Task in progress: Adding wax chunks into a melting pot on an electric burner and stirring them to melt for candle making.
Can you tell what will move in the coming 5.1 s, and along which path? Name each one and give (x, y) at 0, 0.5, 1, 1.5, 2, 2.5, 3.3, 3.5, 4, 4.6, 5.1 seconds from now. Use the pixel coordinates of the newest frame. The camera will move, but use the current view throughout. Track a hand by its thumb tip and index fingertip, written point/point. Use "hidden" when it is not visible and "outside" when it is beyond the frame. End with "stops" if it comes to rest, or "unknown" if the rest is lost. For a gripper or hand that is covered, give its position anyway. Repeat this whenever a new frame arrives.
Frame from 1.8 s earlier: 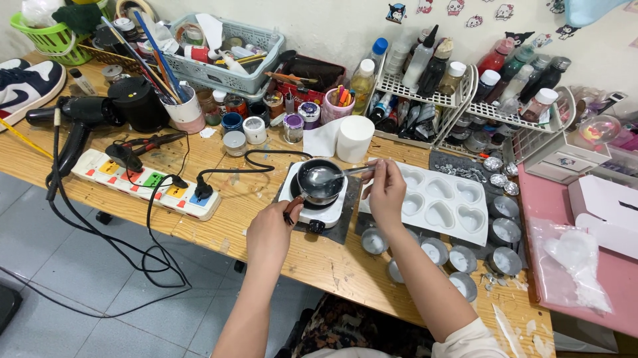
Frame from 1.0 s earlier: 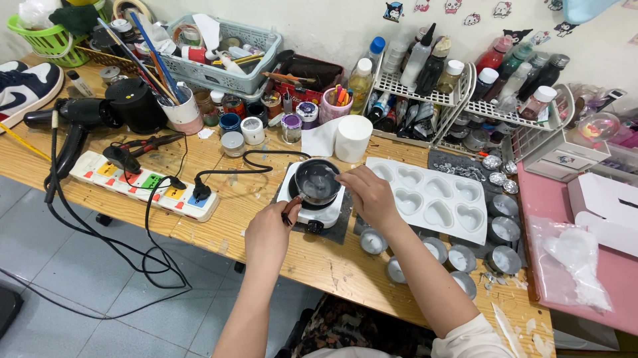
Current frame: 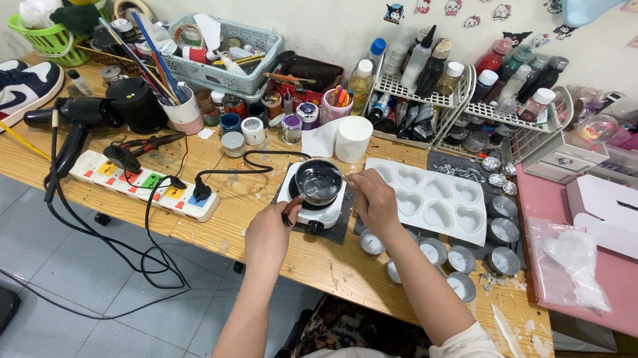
metal spoon: (332, 178) (341, 182) (344, 169) (331, 181) (345, 181) (345, 173) (337, 174) (340, 184) (350, 168) (333, 177) (341, 175)
right hand: (350, 181)/(349, 178) (360, 175)/(352, 176) (367, 173)/(363, 170) (348, 183)/(347, 180) (369, 171)/(361, 172) (365, 173)/(359, 170) (353, 182)/(351, 178) (359, 179)/(354, 178) (379, 174)/(372, 171) (350, 179)/(349, 176) (375, 161)/(364, 165)

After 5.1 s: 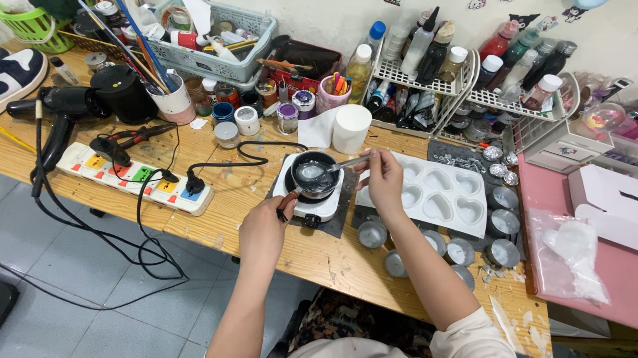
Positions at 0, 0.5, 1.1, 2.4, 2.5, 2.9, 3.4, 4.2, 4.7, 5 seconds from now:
metal spoon: (339, 166) (336, 160) (339, 163) (330, 167) (326, 177) (333, 168) (341, 174) (330, 167) (330, 167) (325, 174)
right hand: (373, 151)/(362, 155) (358, 162)/(355, 161) (375, 150)/(365, 151) (352, 171)/(348, 169) (344, 179)/(340, 176) (348, 176)/(349, 171) (364, 156)/(357, 160) (347, 174)/(346, 171) (344, 176)/(344, 173) (344, 182)/(340, 176)

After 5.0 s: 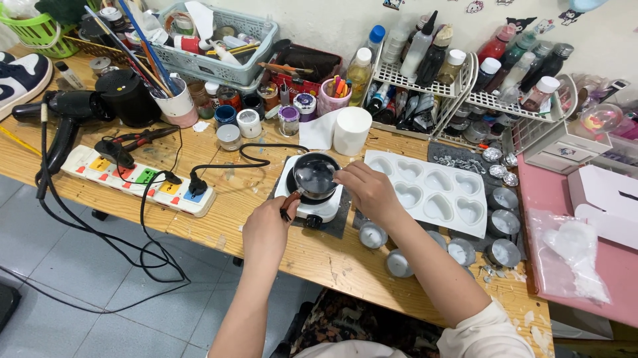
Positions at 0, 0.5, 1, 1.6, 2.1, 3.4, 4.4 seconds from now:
metal spoon: (325, 175) (336, 171) (343, 163) (340, 172) (347, 161) (328, 168) (330, 172)
right hand: (343, 183)/(340, 177) (353, 165)/(351, 163) (371, 161)/(365, 160) (363, 164)/(355, 163) (384, 156)/(373, 156) (342, 172)/(344, 168) (346, 176)/(345, 173)

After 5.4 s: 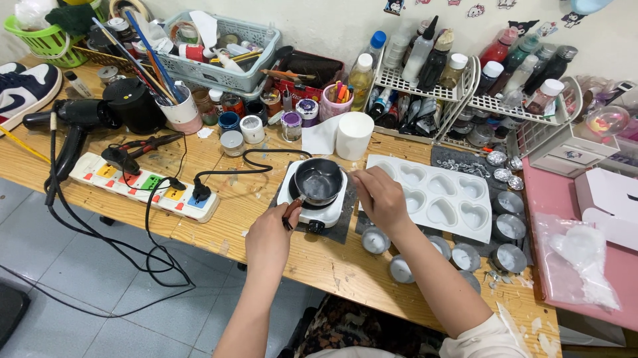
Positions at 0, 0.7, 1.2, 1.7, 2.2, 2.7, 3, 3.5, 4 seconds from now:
metal spoon: (337, 170) (345, 166) (335, 174) (343, 173) (333, 176) (337, 175) (342, 168) (332, 173) (327, 179)
right hand: (356, 177)/(356, 173) (381, 162)/(372, 161) (353, 181)/(351, 177) (368, 164)/(361, 164) (348, 176)/(348, 173) (355, 169)/(354, 167) (365, 164)/(360, 163) (346, 176)/(347, 172) (344, 183)/(340, 177)

